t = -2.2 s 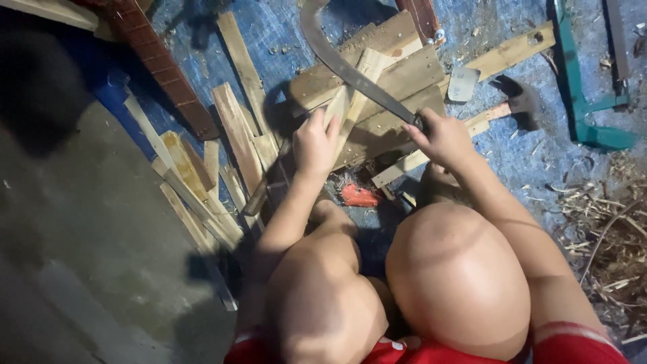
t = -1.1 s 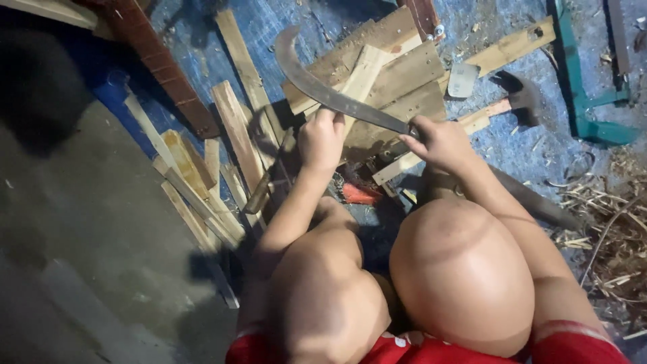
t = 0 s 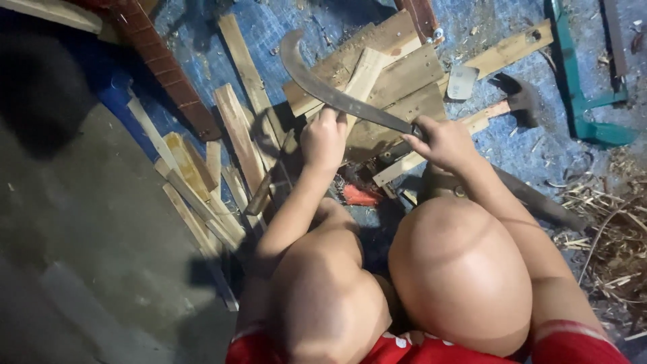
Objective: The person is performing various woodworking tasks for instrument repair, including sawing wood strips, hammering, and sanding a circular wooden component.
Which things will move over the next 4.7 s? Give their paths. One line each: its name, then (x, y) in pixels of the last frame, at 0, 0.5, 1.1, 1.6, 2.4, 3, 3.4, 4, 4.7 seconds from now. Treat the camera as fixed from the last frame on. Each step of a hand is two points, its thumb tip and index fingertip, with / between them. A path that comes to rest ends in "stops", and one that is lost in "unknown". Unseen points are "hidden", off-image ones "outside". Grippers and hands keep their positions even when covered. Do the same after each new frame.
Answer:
curved long-handled billhook knife: (372, 114) (374, 115) (370, 117) (377, 111) (401, 97) (395, 126) (395, 123) (394, 119) (424, 78)
half-round flat wooden piece: hidden hidden hidden hidden (348, 96) (339, 112) (339, 114) (341, 111) (370, 108)
left hand: (343, 114)/(335, 117) (344, 115)/(339, 118) (345, 120)/(339, 127) (347, 114)/(341, 119) (355, 114)/(349, 123) (353, 123)/(352, 124) (352, 122)/(351, 120) (353, 122)/(352, 121) (362, 121)/(352, 98)
right hand: (409, 141)/(417, 129) (409, 141)/(422, 131) (408, 140)/(421, 132) (415, 137)/(426, 124) (432, 130)/(440, 124) (432, 151)/(441, 143) (431, 150)/(438, 141) (428, 148)/(437, 142) (445, 125)/(456, 128)

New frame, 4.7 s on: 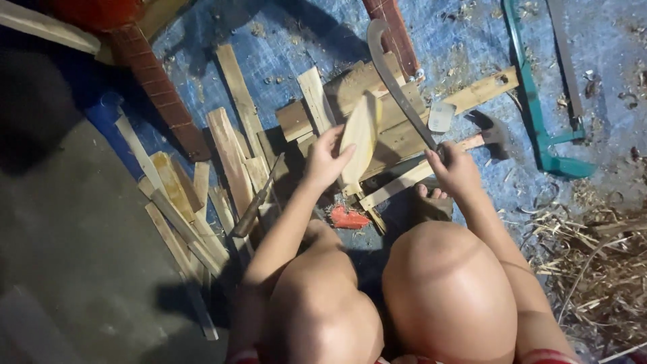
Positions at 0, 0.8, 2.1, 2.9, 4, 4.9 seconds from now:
curved long-handled billhook knife: (409, 111) (416, 114) (419, 118) (383, 139) stops
half-round flat wooden piece: (360, 136) (354, 121) (346, 115) (351, 128) stops
left hand: (353, 148)/(344, 127) (348, 135)/(341, 104) (354, 115)/(339, 90) (359, 132)/(351, 126) (358, 136)/(350, 137) (360, 134)/(348, 138)
right hand: (429, 155)/(438, 158) (431, 156)/(440, 158) (433, 160)/(439, 158) (412, 177)/(414, 175) stops

